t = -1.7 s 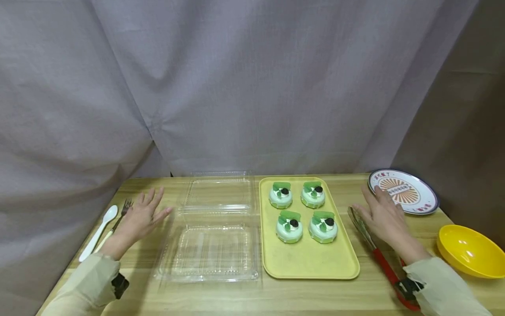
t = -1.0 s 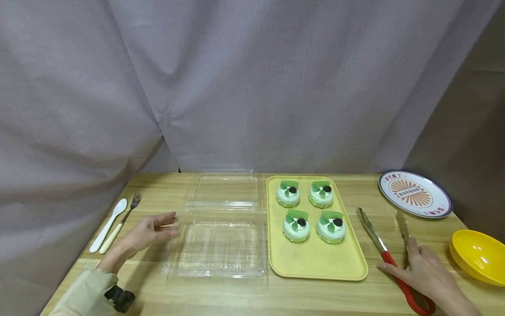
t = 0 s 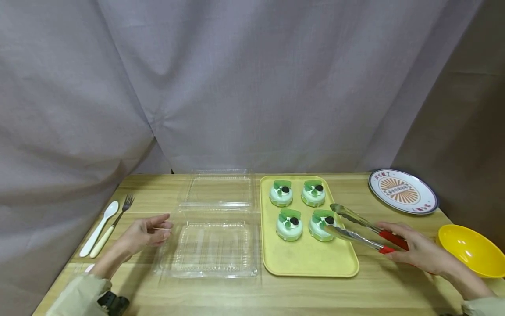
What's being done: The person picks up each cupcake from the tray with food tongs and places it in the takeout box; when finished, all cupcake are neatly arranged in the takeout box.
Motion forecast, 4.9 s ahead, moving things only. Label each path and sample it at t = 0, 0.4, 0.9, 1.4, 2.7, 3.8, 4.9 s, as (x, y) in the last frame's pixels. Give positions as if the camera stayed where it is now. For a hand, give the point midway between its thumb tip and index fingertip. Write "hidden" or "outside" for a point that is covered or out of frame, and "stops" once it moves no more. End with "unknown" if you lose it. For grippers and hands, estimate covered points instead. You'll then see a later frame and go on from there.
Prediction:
metal tongs with red handles: (376, 237) (372, 238) (373, 241) (368, 228) (230, 253) (238, 252) (334, 231)
green cupcake with dark berry: (323, 226) (323, 226) (324, 226) (318, 202) (192, 251) stops
right hand: (385, 239) (381, 239) (382, 242) (374, 230) (244, 249) (254, 249) (344, 230)

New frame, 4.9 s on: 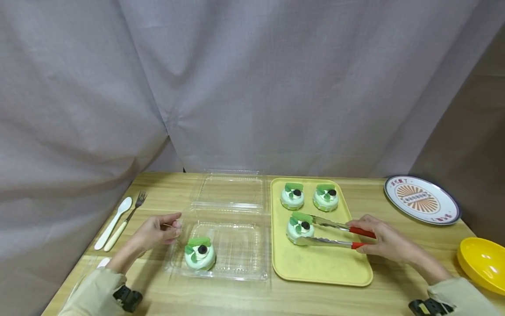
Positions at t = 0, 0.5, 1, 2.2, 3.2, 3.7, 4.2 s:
metal tongs with red handles: (347, 237) (346, 237) (276, 224) (256, 220) (258, 220) (258, 219) (267, 214)
green cupcake with dark berry: (300, 229) (298, 224) (231, 220) (216, 229) stops
right hand: (358, 237) (355, 237) (290, 222) (267, 219) (269, 221) (267, 220) (280, 212)

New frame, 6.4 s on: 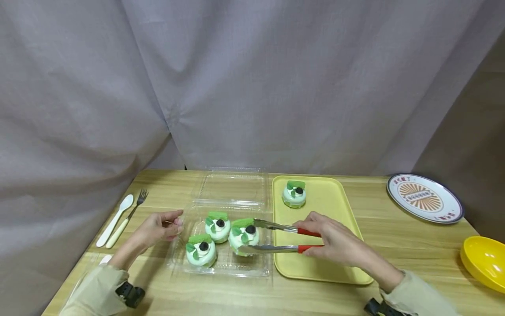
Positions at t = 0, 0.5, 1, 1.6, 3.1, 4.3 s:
metal tongs with red handles: (294, 240) (273, 246) (278, 244) (274, 250) (336, 197) (330, 202)
green cupcake with dark berry: (245, 237) (233, 250) (234, 253) stops
right hand: (307, 238) (287, 246) (290, 244) (287, 251) (347, 197) (341, 202)

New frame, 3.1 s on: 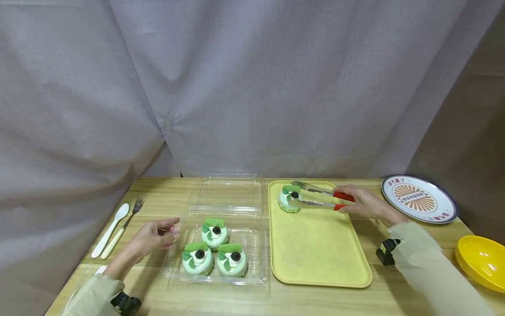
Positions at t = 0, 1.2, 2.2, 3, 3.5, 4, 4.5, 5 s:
metal tongs with red handles: (332, 200) (326, 205) (282, 220) (279, 221) (278, 221) (276, 221) (278, 222) (282, 222)
green cupcake with dark berry: (290, 198) (285, 194) (239, 226) (240, 229) stops
right hand: (343, 200) (337, 205) (296, 220) (294, 222) (291, 221) (292, 223) stops

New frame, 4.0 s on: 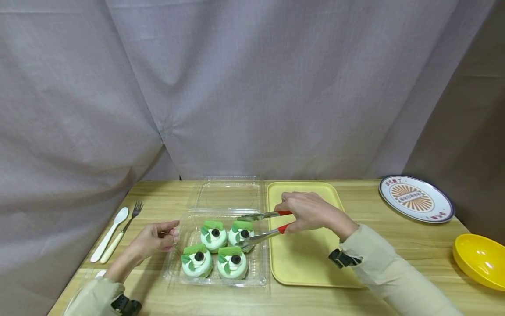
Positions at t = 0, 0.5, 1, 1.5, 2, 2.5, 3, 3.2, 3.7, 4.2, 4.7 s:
metal tongs with red handles: (276, 222) (278, 223) (281, 224) (286, 223) (269, 235) (243, 247) (239, 253) (237, 254) (239, 254) (286, 215) (381, 238)
right hand: (292, 224) (293, 224) (295, 224) (299, 224) (281, 235) (257, 247) (253, 252) (252, 254) (252, 254) (299, 216) (387, 233)

